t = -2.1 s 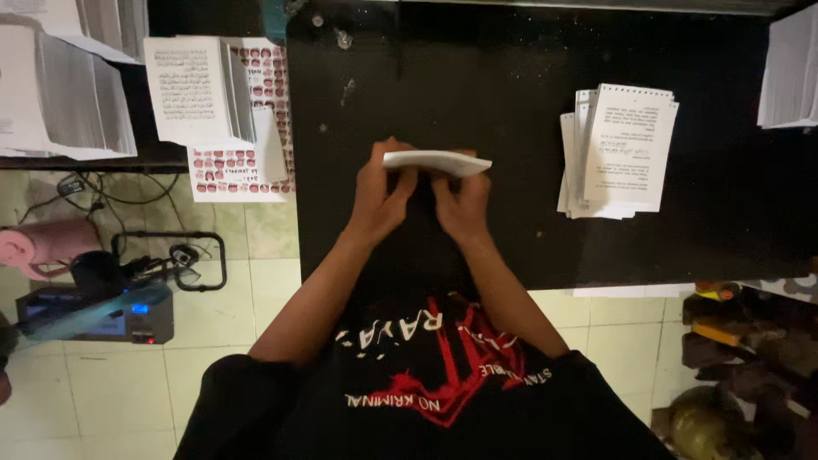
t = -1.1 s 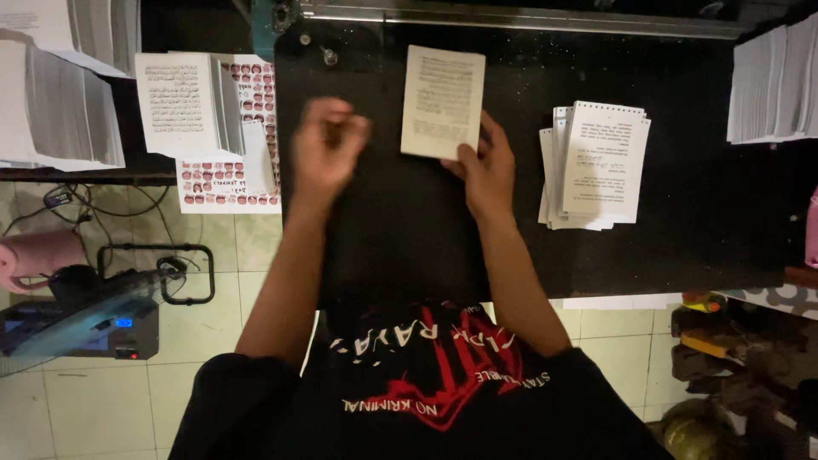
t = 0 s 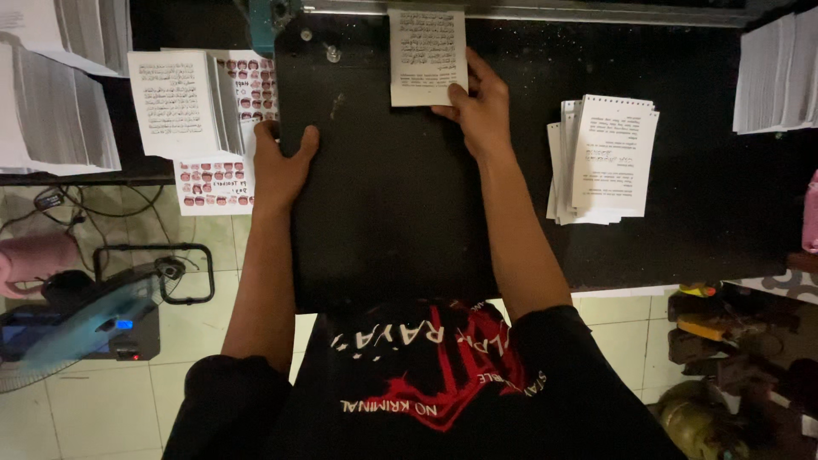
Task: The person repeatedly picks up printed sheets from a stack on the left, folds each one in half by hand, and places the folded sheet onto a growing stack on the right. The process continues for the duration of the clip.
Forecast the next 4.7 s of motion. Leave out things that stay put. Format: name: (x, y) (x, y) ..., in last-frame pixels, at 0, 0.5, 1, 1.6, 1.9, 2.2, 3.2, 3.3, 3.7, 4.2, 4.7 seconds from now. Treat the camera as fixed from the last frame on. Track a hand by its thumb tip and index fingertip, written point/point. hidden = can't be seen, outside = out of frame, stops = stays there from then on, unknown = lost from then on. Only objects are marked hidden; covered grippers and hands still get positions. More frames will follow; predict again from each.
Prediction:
bundle of printed sheets: (428, 57) (427, 57) (462, 83) (625, 156) stops
bundle of printed sheets: (173, 103) (173, 103) (173, 103) (173, 103) (173, 103) (173, 103) (166, 100) (166, 99) (136, 95) (423, 142) (439, 165)
left hand: (312, 129)/(285, 129) (309, 128)/(286, 128) (314, 130)/(285, 129) (321, 129)/(292, 126) (225, 122)/(221, 122) (137, 107)/(136, 102) (138, 122)/(136, 106) (142, 118)/(134, 107) (115, 116)/(95, 95) (403, 153)/(400, 129) (406, 166)/(409, 154)
right hand: (451, 87)/(465, 50) (452, 86)/(468, 53) (495, 117)/(502, 95) (565, 198)/(587, 186) (395, 168)/(393, 159) (206, 160)/(206, 120) (178, 151)/(204, 115) (178, 151)/(205, 114) (207, 133)/(229, 62) (429, 169)/(441, 133) (442, 178)/(450, 159)

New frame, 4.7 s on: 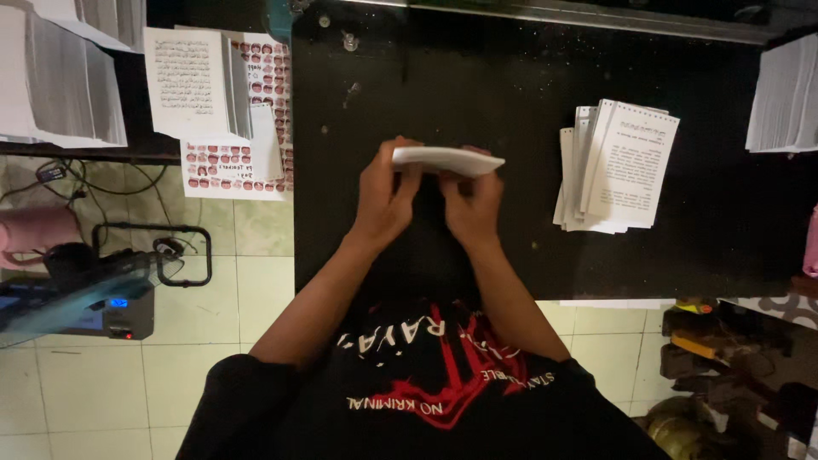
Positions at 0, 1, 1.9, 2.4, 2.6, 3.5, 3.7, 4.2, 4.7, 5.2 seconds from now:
bundle of printed sheets: (447, 161) (473, 87) (445, 55) (446, 52) (446, 54) (646, 168) stops
left hand: (414, 160)/(418, 148) (352, 93)/(337, 89) (321, 116)/(296, 117) (320, 115)/(297, 117) (320, 116)/(300, 116) (325, 122)/(301, 117) (284, 115)/(274, 115) (150, 87)/(147, 81) (151, 85)/(157, 92) (143, 90)/(139, 83)
right hand: (449, 175)/(458, 157) (492, 136)/(512, 106) (466, 93)/(483, 59) (467, 90)/(486, 57) (468, 93)/(485, 58) (617, 214)/(620, 205) (543, 186)/(545, 174) (187, 134)/(197, 90) (190, 118)/(219, 87) (197, 120)/(211, 99)

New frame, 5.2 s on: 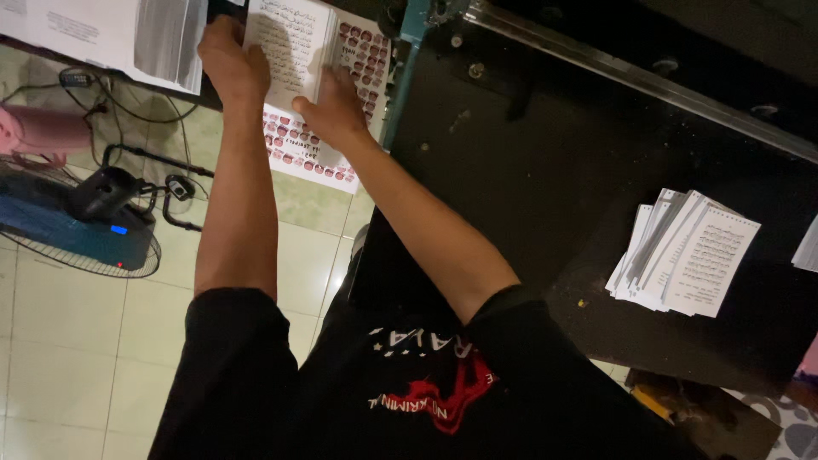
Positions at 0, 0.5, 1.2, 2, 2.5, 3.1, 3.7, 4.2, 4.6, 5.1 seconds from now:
bundle of printed sheets: (286, 54) (474, 123) (527, 192) (574, 156) (560, 103) (559, 96) (557, 96) (556, 109) (785, 273) (724, 261)
left hand: (244, 50)/(244, 42) (428, 135)/(423, 114) (504, 192)/(510, 183) (550, 172)/(543, 147) (406, 115)/(384, 105) (391, 118)/(389, 123) (391, 115)/(389, 127) (388, 120)/(383, 122) (386, 120)/(384, 123) (302, 80)/(297, 84)
right hand: (297, 99)/(313, 80) (479, 157)/(518, 111) (524, 211)/(525, 199) (580, 214)/(613, 188) (573, 157)/(602, 128) (572, 144)/(603, 115) (575, 143)/(603, 112) (570, 169)/(598, 135) (804, 349)/(813, 350) (688, 282)/(703, 266)

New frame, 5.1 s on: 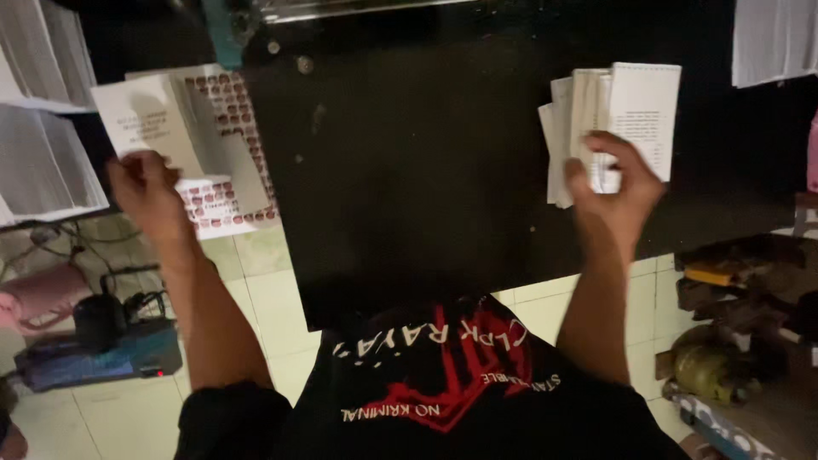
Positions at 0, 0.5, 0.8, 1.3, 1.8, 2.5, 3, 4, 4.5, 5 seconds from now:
bundle of sheets with title page: (144, 128) (144, 128) (143, 140) (148, 138) (146, 136) (279, 145) (284, 173) (107, 228) (113, 270) (243, 166)
bundle of printed sheets: hidden hidden hidden hidden hidden hidden hidden (101, 193) (156, 157) (158, 136)
left hand: (146, 154)/(147, 160) (114, 160)/(85, 151) (118, 151)/(124, 145) (115, 148)/(118, 142) (115, 152)/(103, 148) (232, 171)/(214, 161) (259, 184)/(249, 160) (120, 244)/(97, 227) (128, 280)/(107, 265) (231, 193)/(214, 168)
right hand: (579, 165)/(583, 142) (163, 197)/(174, 150) (151, 188)/(159, 159) (152, 183)/(174, 145) (162, 193)/(188, 136) (301, 162)/(294, 112) (330, 173)/(306, 186) (129, 184)/(134, 188) (166, 122)/(175, 103) (248, 178)/(230, 116)

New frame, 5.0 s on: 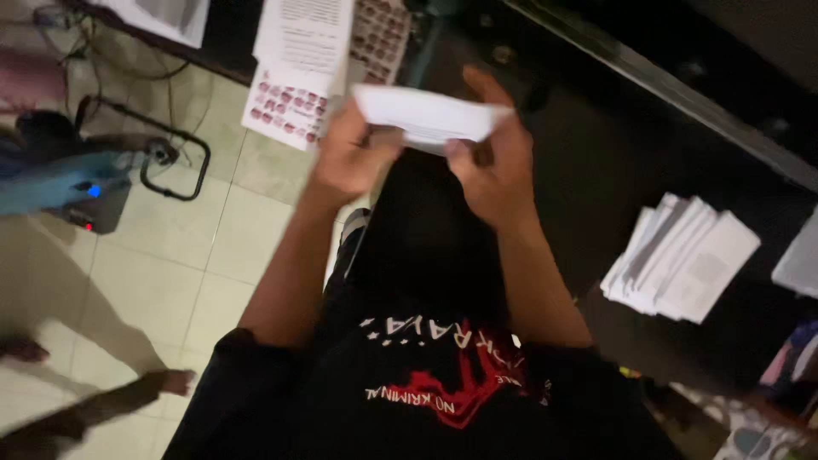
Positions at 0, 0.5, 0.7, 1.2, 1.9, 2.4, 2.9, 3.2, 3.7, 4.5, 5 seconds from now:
bundle of sheets with title page: (428, 118) (517, 184) (518, 168) (543, 149) (565, 107) (569, 87) (567, 90) (573, 85) (569, 101) (707, 267) (710, 262)
left hand: (398, 133)/(399, 102) (526, 177)/(520, 175) (510, 168)/(508, 162) (531, 176)/(536, 159) (464, 88)/(445, 71) (450, 106)/(426, 89) (449, 103)/(423, 92) (455, 103)/(424, 91) (457, 112)/(423, 89) (467, 120)/(436, 106) (449, 106)/(421, 96)
right hand: (453, 138)/(473, 76) (532, 186)/(535, 182) (527, 187)/(531, 182) (550, 203)/(592, 184) (588, 158)/(616, 135) (590, 132)/(624, 103) (589, 135)/(623, 105) (595, 134)/(627, 101) (591, 158)/(627, 127) (657, 306)/(696, 294) (598, 289)/(606, 278)

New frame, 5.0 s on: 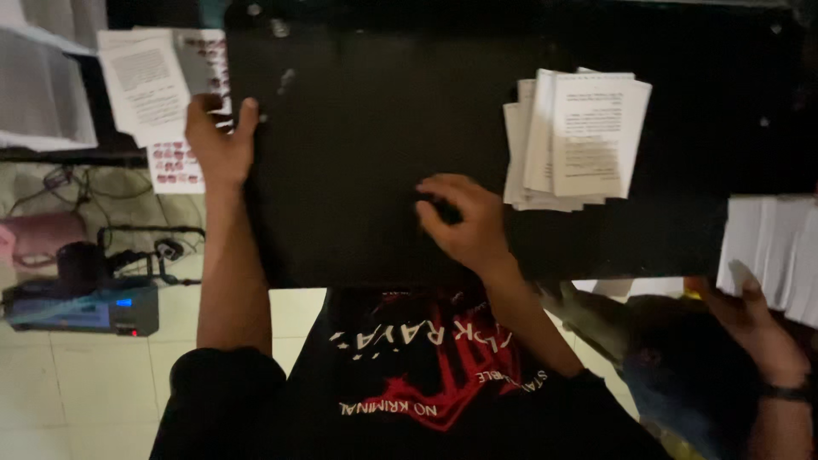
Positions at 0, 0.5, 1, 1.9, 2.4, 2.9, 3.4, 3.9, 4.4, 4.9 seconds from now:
bundle of printed sheets: (148, 87) (148, 87) (139, 87) (140, 91) (118, 76) (390, 141) (394, 165) (401, 161) (400, 149) (393, 122)
left hand: (247, 100)/(221, 103) (121, 122)/(95, 110) (112, 100)/(115, 98) (105, 108)/(96, 97) (79, 108)/(51, 65) (362, 152)/(354, 125) (374, 168)/(357, 147) (367, 171)/(367, 160) (367, 166)/(359, 159) (371, 168)/(364, 148)
right hand: (421, 202)/(420, 188) (153, 156)/(175, 116) (124, 123)/(132, 109) (120, 119)/(130, 108) (138, 96)/(178, 30) (386, 160)/(397, 123) (391, 174)/(408, 148) (409, 168)/(410, 158) (411, 170)/(408, 154) (417, 180)/(436, 139)

